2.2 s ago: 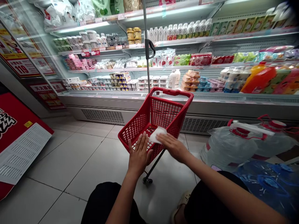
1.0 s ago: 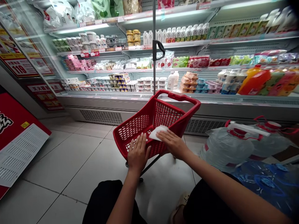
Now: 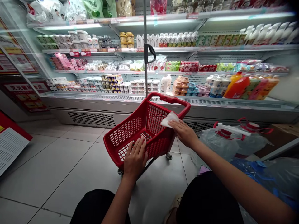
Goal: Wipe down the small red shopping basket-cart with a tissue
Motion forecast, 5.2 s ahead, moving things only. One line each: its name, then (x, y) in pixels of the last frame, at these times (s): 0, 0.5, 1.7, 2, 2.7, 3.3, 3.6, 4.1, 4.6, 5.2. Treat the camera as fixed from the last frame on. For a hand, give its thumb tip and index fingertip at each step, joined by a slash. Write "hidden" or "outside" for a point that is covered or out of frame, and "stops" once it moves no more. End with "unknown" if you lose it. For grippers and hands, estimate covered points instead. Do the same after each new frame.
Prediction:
small red shopping cart: (143, 131) (145, 130) (145, 131) (145, 130) (149, 128) (152, 127) stops
white tissue: (170, 119) (162, 129) (165, 125) (155, 135) (159, 133) (167, 127) (156, 139) (157, 138) (156, 139) (163, 130)
right hand: (176, 130)/(168, 123) (170, 137)/(160, 131) (170, 134)/(162, 127) (161, 146)/(151, 139) (162, 141)/(153, 137) (170, 133)/(162, 127) (161, 146)/(151, 142) (163, 147)/(153, 142) (162, 146)/(152, 139) (167, 138)/(159, 130)

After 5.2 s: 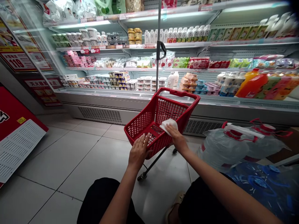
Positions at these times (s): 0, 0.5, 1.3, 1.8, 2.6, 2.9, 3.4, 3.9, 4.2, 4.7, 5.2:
white tissue: (168, 126) (165, 132) (163, 141) (172, 139) (166, 143) (176, 139) (166, 142) (178, 137) (173, 141) (179, 130) (179, 133)
left hand: (150, 148)/(149, 135) (151, 149)/(153, 138) (157, 154)/(158, 140) (159, 152)/(160, 138) (157, 150)/(156, 137) (149, 148)/(154, 136) (152, 149)/(156, 136) (157, 150)/(161, 138) (153, 150)/(159, 139) (154, 151)/(159, 141) (155, 152)/(162, 141)
right hand: (173, 135)/(164, 126) (172, 140)/(163, 134) (168, 152)/(159, 147) (177, 150)/(169, 142) (164, 148)/(158, 141) (182, 149)/(173, 141) (167, 150)/(158, 143) (183, 150)/(174, 140) (180, 151)/(171, 145) (188, 141)/(179, 132) (188, 145)/(180, 135)

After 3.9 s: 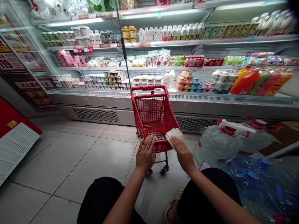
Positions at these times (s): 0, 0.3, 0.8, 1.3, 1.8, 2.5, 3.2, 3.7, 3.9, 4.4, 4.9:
small red shopping cart: (154, 120) (154, 121) (152, 120) (150, 120) (143, 122) (135, 126) (134, 129) stops
white tissue: (174, 136) (169, 140) (175, 129) (176, 131) (162, 137) (168, 139) (167, 134) (163, 134) (166, 134) (171, 131) (171, 132)
left hand: (153, 150)/(157, 137) (150, 149)/(155, 138) (151, 151)/(156, 140) (152, 152)/(158, 140) (158, 157)/(162, 140) (157, 151)/(161, 135) (150, 146)/(153, 131) (153, 146)/(155, 131) (152, 147)/(154, 132) (144, 143)/(146, 129) (144, 143)/(146, 128)
right hand: (179, 148)/(170, 139) (176, 149)/(167, 143) (184, 138)/(175, 130) (184, 143)/(176, 134) (167, 151)/(159, 141) (172, 149)/(164, 138) (169, 143)/(161, 134) (168, 142)/(159, 131) (171, 144)/(162, 135) (173, 141)/(165, 129) (177, 141)/(168, 130)

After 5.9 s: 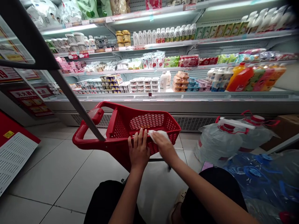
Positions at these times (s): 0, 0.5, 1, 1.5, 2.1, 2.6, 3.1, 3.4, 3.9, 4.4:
white tissue: (158, 136) (171, 133) (138, 140) (151, 139) (164, 136) (162, 135) (149, 139) (169, 136) (165, 137) (160, 137)
left hand: (147, 145)/(146, 131) (130, 147)/(133, 132) (129, 146)/(127, 131) (130, 147)/(129, 131) (131, 148)/(134, 135) (130, 147)/(132, 136) (128, 147)/(130, 137) (130, 147)/(130, 137) (134, 148)/(137, 135) (146, 150)/(150, 135)
right hand: (160, 143)/(151, 133) (175, 140)/(165, 130) (135, 148)/(126, 137) (150, 146)/(139, 135) (162, 142)/(152, 132) (166, 141)/(156, 132) (154, 145)/(142, 136) (173, 142)/(163, 133) (171, 142)/(160, 134) (163, 143)/(153, 135)

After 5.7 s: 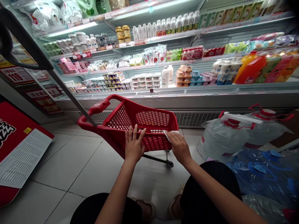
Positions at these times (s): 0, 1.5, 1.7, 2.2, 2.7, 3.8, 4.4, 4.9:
small red shopping cart: (135, 126) (139, 123) stops
white tissue: (170, 134) (162, 144) (161, 143) (171, 134) (156, 145) (163, 139) (162, 133) (158, 143)
left hand: (143, 145)/(146, 129) (150, 139)/(144, 129) (152, 141)/(145, 131) (157, 140)/(146, 129) (144, 140)/(139, 130) (148, 145)/(141, 132) (146, 149)/(143, 136) (143, 153)/(143, 140)
right hand: (173, 141)/(165, 131) (167, 153)/(157, 143) (167, 153)/(157, 147) (175, 139)/(165, 134) (161, 153)/(150, 146) (168, 149)/(159, 140) (173, 142)/(162, 135) (165, 152)/(154, 149)

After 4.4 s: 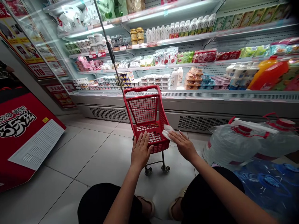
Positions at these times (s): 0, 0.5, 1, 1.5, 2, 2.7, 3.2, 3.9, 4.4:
white tissue: (168, 132) (164, 141) (164, 126) (156, 139) (157, 131) (158, 127) (153, 134) (152, 135) (169, 119)
left hand: (152, 145)/(150, 133) (148, 150)/(149, 137) (148, 151)/(149, 139) (142, 143)/(135, 132) (140, 149)/(138, 137) (148, 151)/(140, 138) (141, 149)/(133, 136) (144, 148)/(142, 136) (141, 149)/(142, 138)
right hand: (178, 141)/(168, 134) (170, 151)/(160, 146) (172, 132)/(162, 129) (159, 150)/(150, 143) (163, 138)/(153, 133) (164, 133)/(154, 128) (156, 144)/(146, 137) (156, 145)/(147, 138) (172, 126)/(164, 119)

